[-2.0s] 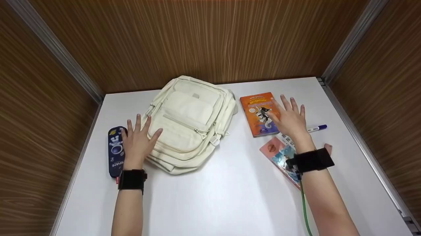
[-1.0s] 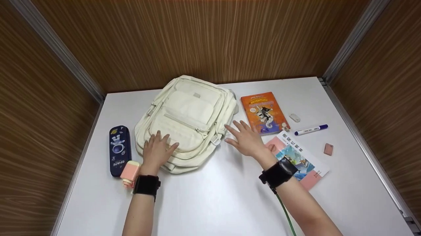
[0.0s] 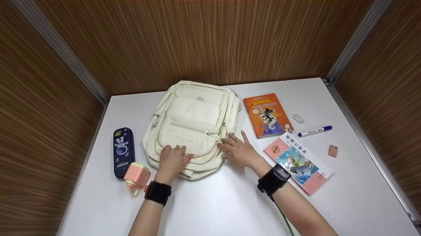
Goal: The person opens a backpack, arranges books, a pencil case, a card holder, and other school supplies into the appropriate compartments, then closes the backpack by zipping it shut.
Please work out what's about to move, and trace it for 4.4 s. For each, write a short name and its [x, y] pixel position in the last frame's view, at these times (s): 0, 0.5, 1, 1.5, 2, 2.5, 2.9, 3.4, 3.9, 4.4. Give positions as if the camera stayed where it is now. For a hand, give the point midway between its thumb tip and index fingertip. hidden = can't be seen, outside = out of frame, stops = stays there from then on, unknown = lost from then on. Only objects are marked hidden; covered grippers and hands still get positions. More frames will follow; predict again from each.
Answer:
cream backpack: [193, 129] [199, 128] [206, 124] stops
left hand: [192, 150] [207, 154] [218, 149] [212, 148] [210, 149] stops
right hand: [223, 148] [234, 139] [225, 143] unknown

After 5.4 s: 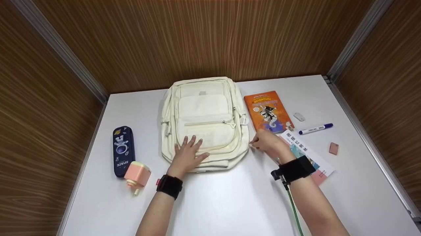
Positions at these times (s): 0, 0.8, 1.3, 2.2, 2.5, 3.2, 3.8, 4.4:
right hand: [255, 144] [259, 140] [255, 144] [251, 148] [246, 149] [230, 153] [220, 155] [219, 157]

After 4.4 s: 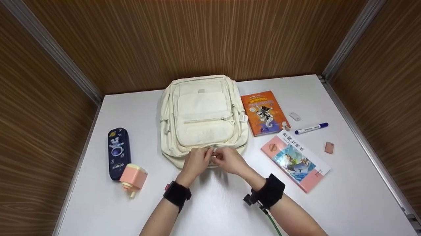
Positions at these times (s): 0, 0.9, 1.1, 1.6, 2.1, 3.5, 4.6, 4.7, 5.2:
left hand: [214, 152] [214, 151] [210, 149] [203, 151] [194, 152] [195, 152] [188, 155] [186, 155] [178, 156]
right hand: [216, 158] [217, 142] [218, 141] [221, 141] [224, 140] [206, 142] stops

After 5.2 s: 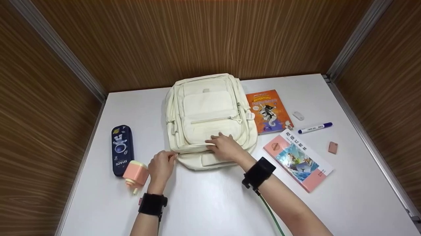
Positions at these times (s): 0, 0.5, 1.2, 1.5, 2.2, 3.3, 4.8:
left hand: [180, 154] [171, 151] [168, 142] [166, 136] [165, 128] [206, 143] [194, 124]
right hand: [209, 143] [209, 144] [209, 146] [209, 146] [209, 146] [209, 145] [237, 121]

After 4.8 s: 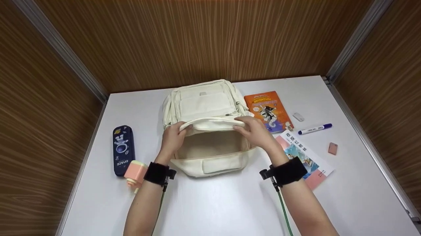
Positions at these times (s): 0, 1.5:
cream backpack: [208, 128] [199, 126]
left hand: [195, 125] [172, 103]
right hand: [237, 121] [281, 145]

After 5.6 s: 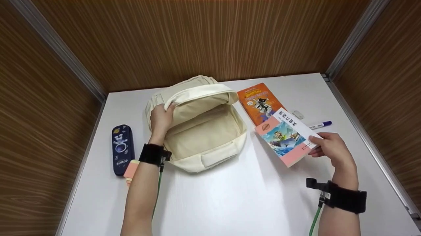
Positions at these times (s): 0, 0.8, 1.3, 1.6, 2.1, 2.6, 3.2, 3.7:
pink and white book: [288, 137] [244, 128] [226, 130] [225, 130] [217, 127] [211, 124] [204, 120] [204, 120]
left hand: [176, 107] [182, 102] stops
right hand: [313, 135] [267, 130] [249, 130] [249, 130] [238, 127] [232, 127] [227, 122] [254, 114]

